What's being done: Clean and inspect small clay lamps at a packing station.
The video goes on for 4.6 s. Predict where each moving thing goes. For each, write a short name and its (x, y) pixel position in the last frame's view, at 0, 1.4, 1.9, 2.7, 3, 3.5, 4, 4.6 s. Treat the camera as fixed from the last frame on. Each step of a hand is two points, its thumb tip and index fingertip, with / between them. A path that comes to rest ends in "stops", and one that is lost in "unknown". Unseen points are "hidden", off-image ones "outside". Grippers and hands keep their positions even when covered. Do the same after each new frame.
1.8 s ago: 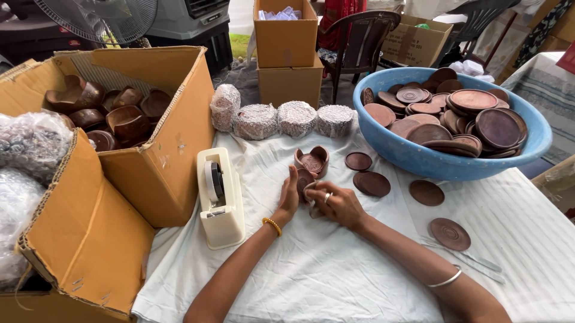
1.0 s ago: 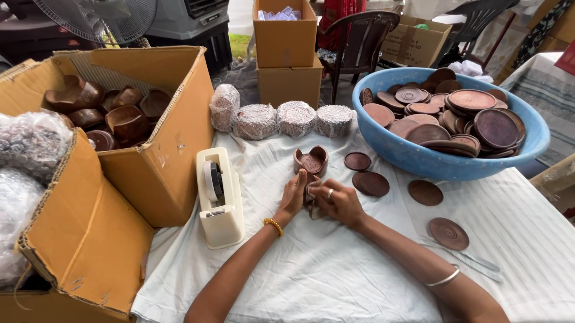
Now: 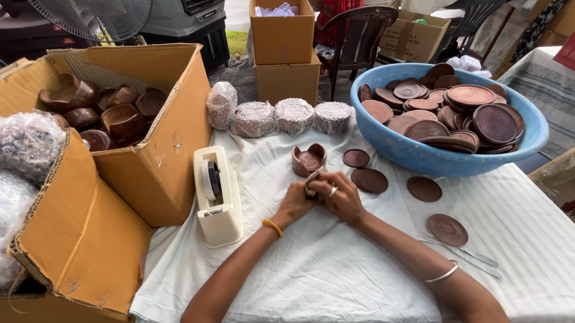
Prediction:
round brown clay disc: (313, 191) hidden (318, 181) (319, 181) (315, 184) (313, 180) (318, 179) (313, 184)
small beige wiping rag: (312, 183) (308, 187) (326, 172) (327, 170) (315, 177) (320, 176) (329, 169) (316, 175)
left hand: (324, 200)/(316, 192) (317, 196)/(312, 194) (324, 186)/(317, 178) (316, 183)/(314, 178) stops
right hand: (318, 189)/(312, 183) (313, 195)/(303, 174) (332, 176)/(325, 163) (332, 174)/(328, 154) (322, 185)/(311, 162) (329, 182)/(319, 165) (329, 173)/(327, 167) (322, 181)/(314, 160)

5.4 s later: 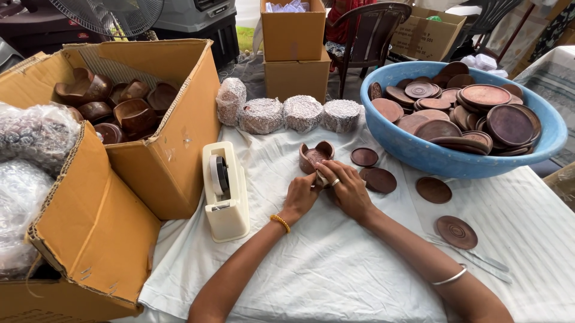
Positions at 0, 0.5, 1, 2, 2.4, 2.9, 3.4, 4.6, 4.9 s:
small beige wiping rag: (322, 179) (327, 174) (331, 169) (330, 174) (323, 177) (323, 180) (333, 176) (324, 176) (331, 173)
right hand: (329, 184)/(319, 163) (334, 181)/(327, 158) (335, 175)/(331, 157) (337, 182)/(330, 158) (329, 186)/(321, 163) (332, 182)/(320, 164) (334, 174)/(328, 160) (329, 185)/(320, 162) (337, 182)/(330, 157)

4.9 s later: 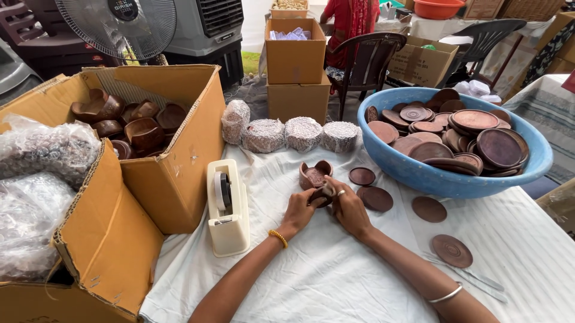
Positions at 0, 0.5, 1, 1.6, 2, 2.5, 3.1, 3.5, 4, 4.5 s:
small beige wiping rag: (330, 190) (333, 190) (331, 187) (314, 208) (327, 188) (322, 190) (311, 208) (311, 211) (318, 212) (322, 194)
left hand: (323, 199)/(322, 192) (321, 196)/(321, 191) (314, 183)/(317, 180) (302, 182)/(323, 179) (313, 184)/(325, 176) (297, 181)/(323, 182) (289, 180)/(327, 188) (290, 180)/(327, 189) (303, 183)/(332, 192) (302, 183)/(329, 193)
right hand: (336, 199)/(328, 175) (332, 194)/(326, 178) (335, 191)/(331, 172) (322, 216)/(312, 203) (333, 193)/(331, 179) (328, 195)/(324, 184) (316, 218)/(310, 211) (317, 220)/(309, 214) (321, 212)/(318, 204) (328, 196)/(326, 188)

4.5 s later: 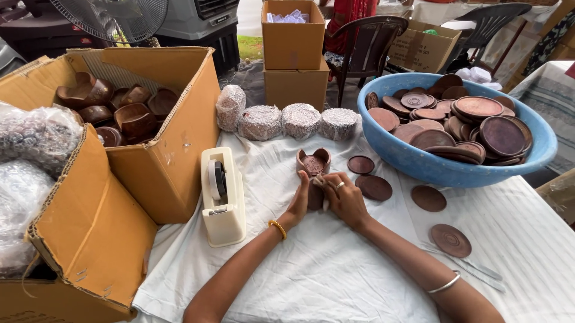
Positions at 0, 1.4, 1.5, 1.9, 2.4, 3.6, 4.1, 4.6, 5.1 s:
round brown clay disc: (314, 196) (307, 186) (305, 187) (305, 187) (309, 189) (318, 195) (319, 188) stops
small beige wiping rag: (319, 183) (307, 203) (311, 194) (311, 194) (318, 184) (323, 185) (333, 180) (328, 181) (331, 189)
left hand: (299, 172)/(327, 182) (286, 169)/(320, 177) (283, 168)/(318, 176) (280, 167)/(318, 176) (288, 167)/(322, 177) (323, 185)/(323, 193) (328, 195)/(323, 182) (326, 193)/(321, 179) (325, 191)/(316, 179)
right hand: (326, 185)/(324, 177) (315, 209)/(308, 203) (319, 200)/(311, 194) (318, 201)/(313, 194) (323, 188)/(322, 181) (329, 185)/(327, 177) (338, 181)/(336, 173) (332, 184)/(328, 174) (330, 182)/(326, 179)

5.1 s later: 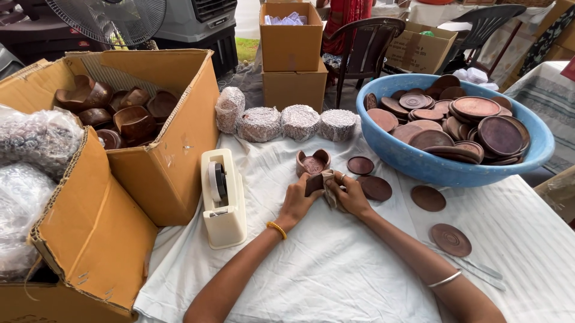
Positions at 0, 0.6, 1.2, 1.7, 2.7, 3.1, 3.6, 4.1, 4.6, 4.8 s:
small beige wiping rag: (330, 188) (320, 182) (318, 189) (332, 179) (319, 184) (332, 193) (319, 186) (320, 184) (335, 192) (336, 188)
left hand: (323, 191)/(315, 178) (323, 192)/(322, 184) (317, 196)/(316, 191) (324, 191)/(321, 179) (323, 191)/(321, 179) (317, 186)/(315, 175) (325, 193)/(323, 184) (324, 192)/(320, 183) (324, 190)/(322, 178) (324, 189)/(321, 176)
right hand: (328, 182)/(325, 178) (327, 187)/(318, 167) (322, 197)/(310, 179) (339, 180)/(327, 165) (327, 189)/(320, 173) (328, 183)/(323, 185) (328, 190)/(318, 175) (332, 188)/(319, 172) (332, 180)/(329, 178) (336, 178)/(333, 168)

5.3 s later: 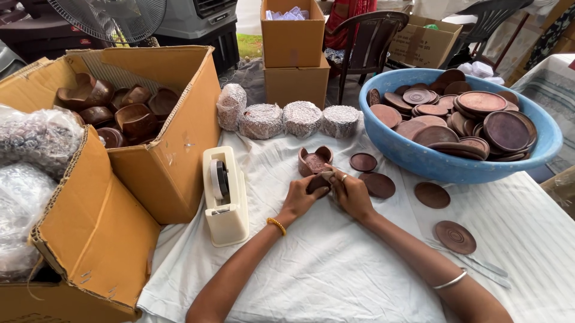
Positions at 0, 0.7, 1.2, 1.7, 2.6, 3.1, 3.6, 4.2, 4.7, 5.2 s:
small beige wiping rag: (331, 178) (329, 182) (319, 187) (331, 174) (321, 178) (324, 181) (317, 194) (314, 193) (321, 182) (333, 183)
left hand: (327, 190)/(325, 179) (324, 189)/(322, 177) (326, 196)/(322, 190) (310, 171)/(315, 175) (312, 175)/(322, 182) (303, 170)/(315, 176) (302, 167)/(314, 175) (308, 171)/(317, 181) (314, 176)/(322, 185) (301, 166)/(311, 168)
right hand: (331, 178)/(326, 164) (330, 182)/(326, 163) (326, 192)/(315, 175) (335, 179)/(330, 163) (329, 184)/(322, 172) (328, 185)/(324, 174) (320, 199)/(312, 191) (324, 200)/(310, 192) (329, 193)/(317, 180) (323, 189)/(328, 168)

